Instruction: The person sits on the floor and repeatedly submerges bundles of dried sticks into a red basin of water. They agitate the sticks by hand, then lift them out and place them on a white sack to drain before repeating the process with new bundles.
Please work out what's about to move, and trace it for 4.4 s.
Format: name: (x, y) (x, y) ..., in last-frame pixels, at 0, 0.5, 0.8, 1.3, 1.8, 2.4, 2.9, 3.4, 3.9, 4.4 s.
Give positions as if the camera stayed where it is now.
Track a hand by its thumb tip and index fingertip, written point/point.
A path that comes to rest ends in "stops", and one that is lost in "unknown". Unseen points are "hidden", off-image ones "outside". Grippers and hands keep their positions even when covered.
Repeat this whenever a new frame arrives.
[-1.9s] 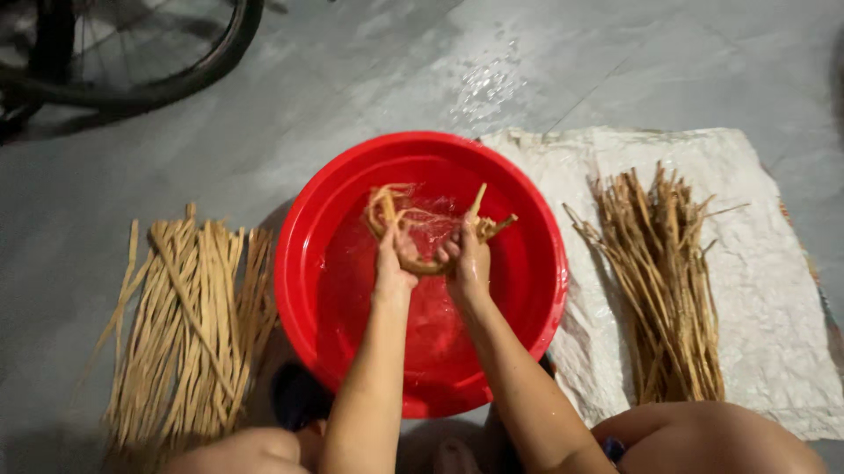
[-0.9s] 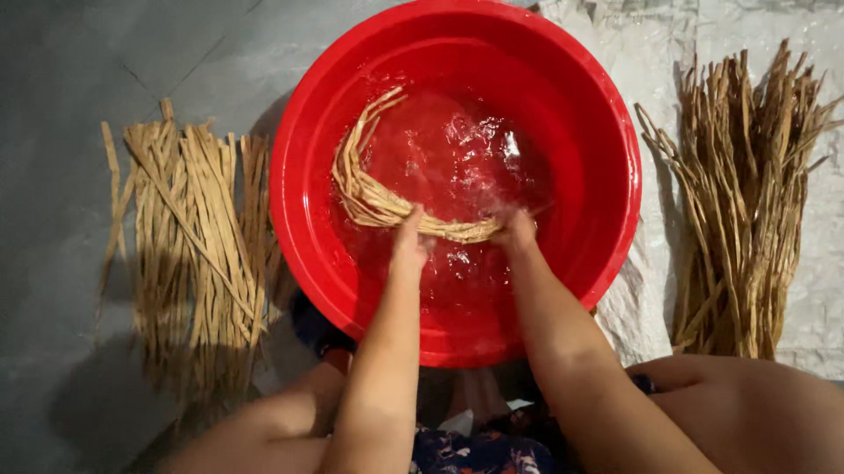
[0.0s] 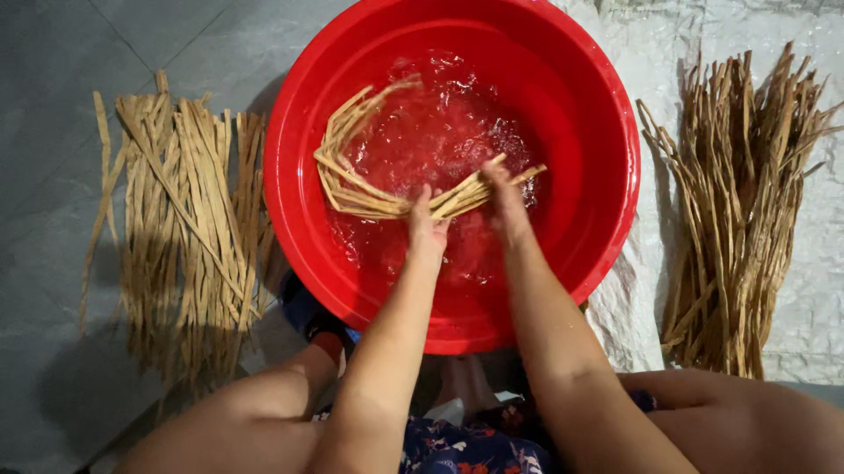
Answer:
bundle of dried sticks: (376, 201) (374, 195) (391, 133) (376, 133) (354, 146) (361, 143) (395, 119) (380, 109) (386, 108) (414, 67)
left hand: (426, 188)/(433, 189) (429, 183)/(425, 181) (440, 163)/(436, 154) (418, 187)/(395, 183) (391, 176)/(397, 186) (410, 180)/(417, 195) (449, 188)/(450, 188) (423, 183)/(425, 184) (427, 180)/(430, 178) (449, 172)/(445, 169)
right hand: (490, 167)/(490, 171) (514, 165)/(498, 172) (488, 170)/(489, 165) (432, 227)/(440, 214) (440, 194)/(435, 195) (492, 195)/(484, 210) (458, 200)/(445, 211) (442, 225)/(438, 225) (490, 192)/(476, 193) (450, 167)/(445, 178)

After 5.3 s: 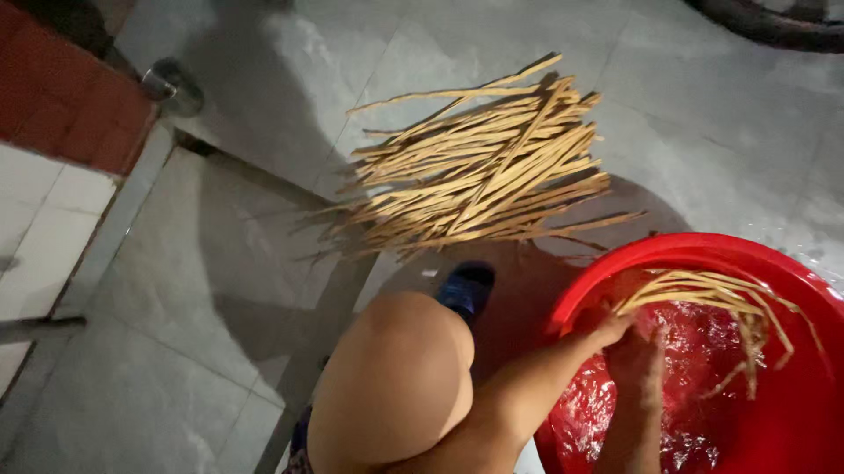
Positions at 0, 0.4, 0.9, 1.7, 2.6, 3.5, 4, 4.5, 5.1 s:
bundle of dried sticks: (699, 290) (723, 331) (754, 360) (704, 377) (726, 333) (648, 310) (748, 343) outside outside
left hand: (634, 313)/(620, 303) (651, 361)/(646, 354) (757, 262)/(746, 244) (721, 289)/(721, 263) (832, 334)/(784, 301) (635, 277)/(629, 259) (769, 444)/outside (804, 386)/outside (796, 299)/(843, 267)
right hand: (638, 316)/(606, 310) (609, 314)/(594, 313) (742, 313)/(724, 312) (552, 301)/(550, 320) (740, 339)/(716, 358) (590, 364)/(580, 361) (788, 415)/(761, 383) outside outside

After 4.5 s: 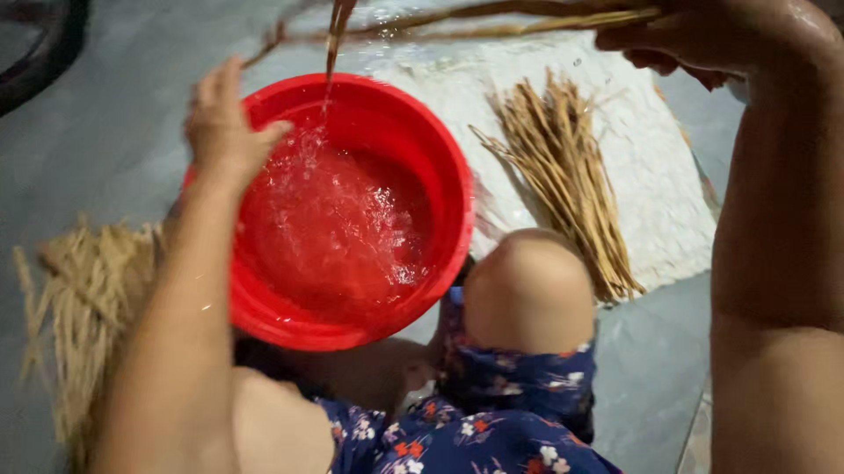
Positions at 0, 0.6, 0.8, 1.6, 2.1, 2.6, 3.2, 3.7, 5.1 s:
bundle of dried sticks: (488, 18) (582, 168) (574, 161) hidden hidden hidden hidden hidden hidden
bundle of dried sticks: hidden hidden hidden (148, 274) (180, 247) (175, 258) outside outside (64, 452)
left hand: (287, 130)/(232, 58) (192, 124)/(162, 88) (117, 123)/(76, 98) (198, 316)/(182, 328) (245, 304)/(215, 295) (217, 302)/(192, 302) (51, 379)/(57, 377) (174, 363)/(166, 362) (94, 385)/outside
right hand: (605, 35)/(637, 63) (587, 240)/(613, 231) (582, 219)/(592, 223) (343, 157)/(335, 180) (301, 214)/(299, 215) (289, 197)/(287, 201) (210, 218)/(205, 218) (52, 362)/(51, 364) outside

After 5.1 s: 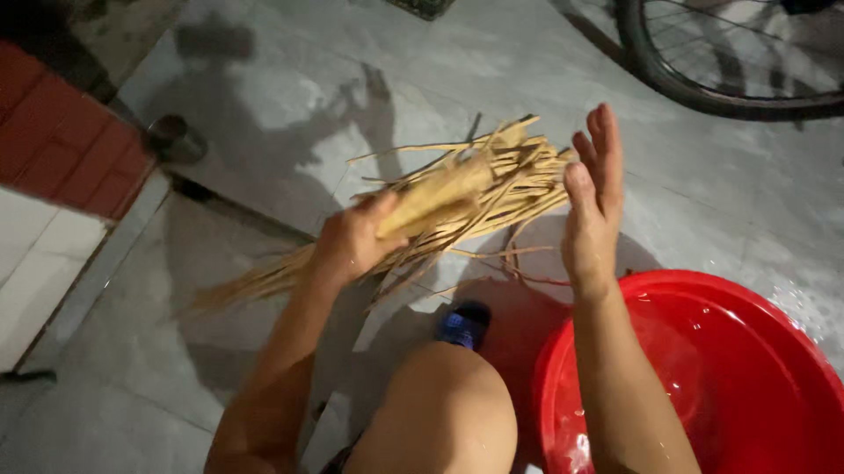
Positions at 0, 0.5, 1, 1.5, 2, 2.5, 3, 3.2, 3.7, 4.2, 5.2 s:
bundle of dried sticks: (363, 237) (370, 227) (552, 138) (642, 312) (642, 324) (641, 279) (641, 270) (671, 335) (662, 334) (614, 350) (633, 340)
left hand: (413, 238)/(397, 184) (446, 235)/(474, 215) (604, 292)/(601, 285) (570, 371)/(570, 361) (626, 388)/(602, 375) (586, 334)/(597, 357) (598, 326)/(598, 342) (622, 358)/(615, 377) (642, 390)/(608, 397) (564, 407)/(554, 404) (609, 337)/(608, 345)
right hand: (561, 169)/(593, 117) (521, 223)/(534, 187) (587, 304)/(633, 278) (587, 421)/(595, 418) (589, 408)/(585, 410) (609, 361)/(610, 358) (587, 341)/(576, 354) (628, 381)/(609, 377) (607, 387)/(601, 385) (620, 399)/(609, 401) (633, 347)/(643, 343)

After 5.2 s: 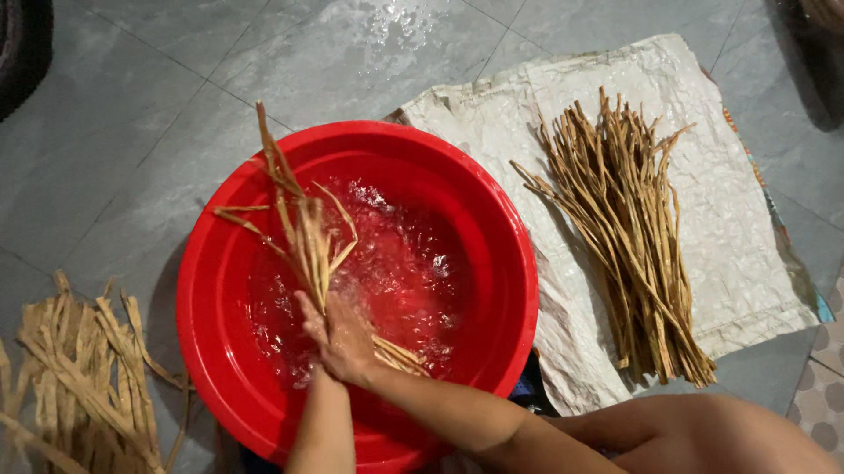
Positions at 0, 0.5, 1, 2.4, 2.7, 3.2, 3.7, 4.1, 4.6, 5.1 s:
bundle of dried sticks: (319, 276) (302, 281) (365, 276) (320, 278) (355, 274) (380, 294) (407, 323) (350, 318) (375, 314) (360, 251)
left hand: (316, 294)/(336, 279) (333, 288)/(332, 277) (380, 286)/(374, 288) (302, 274)/(337, 240) (332, 263)/(356, 259) (378, 263)/(358, 271) (386, 281)/(394, 279) (365, 263)/(320, 252) (382, 270)/(352, 259) (332, 166)/(331, 150)
right hand: (307, 310)/(315, 281) (306, 316)/(315, 284) (387, 239)/(388, 242) (304, 278)/(332, 238) (340, 266)/(345, 253) (375, 255)/(373, 266) (392, 240)/(383, 250) (309, 265)/(319, 238) (344, 256)/(348, 263) (351, 299)/(354, 278)

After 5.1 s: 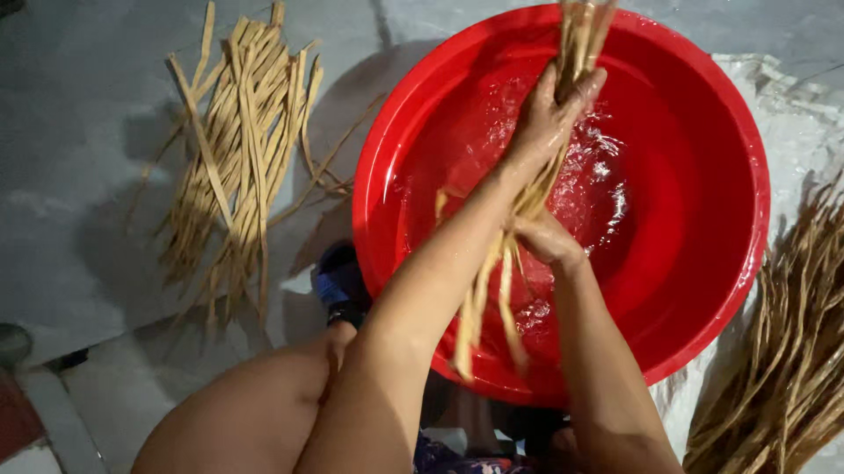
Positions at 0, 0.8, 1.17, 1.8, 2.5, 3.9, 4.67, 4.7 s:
bundle of dried sticks: (538, 178) (501, 173) (449, 145) (473, 149) (467, 147) (499, 186) (500, 207) (500, 207)
left hand: (591, 74)/(586, 60) (481, 203)/(493, 214) (442, 199)/(475, 197) (462, 213)/(472, 213) (468, 186)/(484, 192) (478, 235)/(467, 237) (476, 248)/(469, 249) (474, 243)/(468, 243)
right hand: (499, 215)/(500, 199) (518, 196)/(501, 217) (468, 207)/(486, 189) (462, 227)/(468, 218) (486, 208)/(474, 213) (521, 245)/(508, 253) (497, 262)/(498, 268) (498, 261)/(499, 268)

